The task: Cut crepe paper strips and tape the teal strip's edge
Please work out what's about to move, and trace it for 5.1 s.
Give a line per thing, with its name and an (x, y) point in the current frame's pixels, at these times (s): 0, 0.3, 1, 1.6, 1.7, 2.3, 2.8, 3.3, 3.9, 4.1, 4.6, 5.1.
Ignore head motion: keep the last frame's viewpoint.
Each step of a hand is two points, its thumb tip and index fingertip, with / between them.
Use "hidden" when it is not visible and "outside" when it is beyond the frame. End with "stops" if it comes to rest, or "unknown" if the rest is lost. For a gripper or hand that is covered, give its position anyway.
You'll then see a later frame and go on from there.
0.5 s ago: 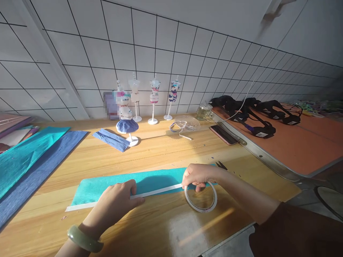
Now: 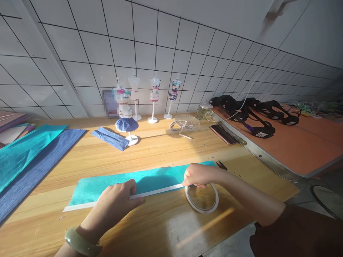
white tape roll: (202, 196) (202, 197) (201, 198) (201, 197) (201, 197) (199, 197) (200, 197) (208, 195) (225, 191) (226, 189) (230, 190) (231, 190)
left hand: (143, 196)/(131, 197) (143, 193)/(131, 196) (144, 192)/(131, 196) (144, 191)/(131, 197) (143, 190)/(131, 197) (159, 186)/(148, 192) (180, 184)/(178, 188) (183, 184)/(177, 187) (183, 182)/(176, 186) (182, 181)/(176, 185) (185, 179)/(176, 184) (187, 179)/(176, 183)
right hand: (186, 187)/(195, 186) (187, 186)/(195, 188) (187, 188)/(196, 188) (186, 189)/(194, 187) (186, 190)/(193, 187) (183, 187)/(189, 188) (188, 187)/(193, 186) (194, 186)/(199, 184) (213, 176)/(223, 183) (213, 175)/(222, 179) (215, 179)/(226, 180) (214, 180)/(221, 182)

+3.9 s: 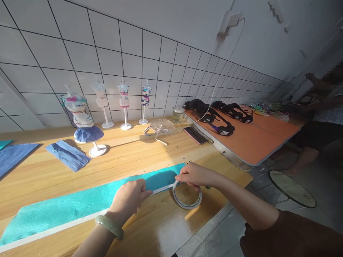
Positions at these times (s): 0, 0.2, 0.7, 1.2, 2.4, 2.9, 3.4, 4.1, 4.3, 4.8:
white tape roll: (188, 192) (189, 190) (194, 190) (194, 190) (194, 190) (194, 189) (193, 189) (195, 188) (200, 184) (201, 182)
left hand: (150, 190)/(143, 195) (150, 189)/(142, 195) (153, 186)/(144, 193) (155, 186)/(144, 192) (160, 185)/(147, 193) (160, 185)/(149, 191) (171, 181)/(170, 187) (177, 181)/(171, 185) stops
right hand: (177, 179)/(186, 185) (178, 178)/(187, 181) (181, 182)/(191, 181) (180, 183)/(187, 183) (180, 183)/(191, 179) (180, 183)/(190, 179) (179, 184)/(187, 181) (178, 178)/(188, 181) (184, 176)/(194, 178) (186, 177)/(196, 174)

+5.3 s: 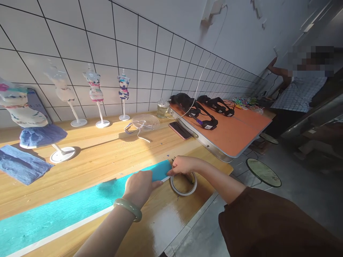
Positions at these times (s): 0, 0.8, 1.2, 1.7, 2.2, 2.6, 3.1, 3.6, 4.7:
white tape roll: (183, 181) (185, 181) (186, 180) (189, 176) (190, 176) (191, 176) (191, 176) (191, 176) (192, 186)
left hand: (162, 180)/(151, 186) (165, 179)/(162, 180) (166, 177)/(162, 180) (169, 176)/(162, 180) (170, 176)/(162, 180) (170, 175)/(163, 179) (170, 173)/(163, 177) (167, 175)/(163, 177) (158, 218)/(153, 191)
right hand: (166, 177)/(179, 172) (167, 179)/(177, 174) (169, 179)/(179, 174) (173, 177)/(182, 171) (173, 172)/(185, 169) (175, 173)/(182, 171) (174, 173)/(183, 171) (177, 172)/(180, 171) (173, 174)/(184, 177)

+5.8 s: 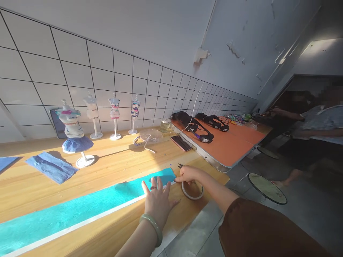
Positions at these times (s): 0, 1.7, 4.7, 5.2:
left hand: (178, 199)/(170, 182) outside unknown
right hand: (179, 182)/(183, 183) (125, 233)/(114, 219) (194, 165)/(194, 171) (185, 164)/(186, 164)

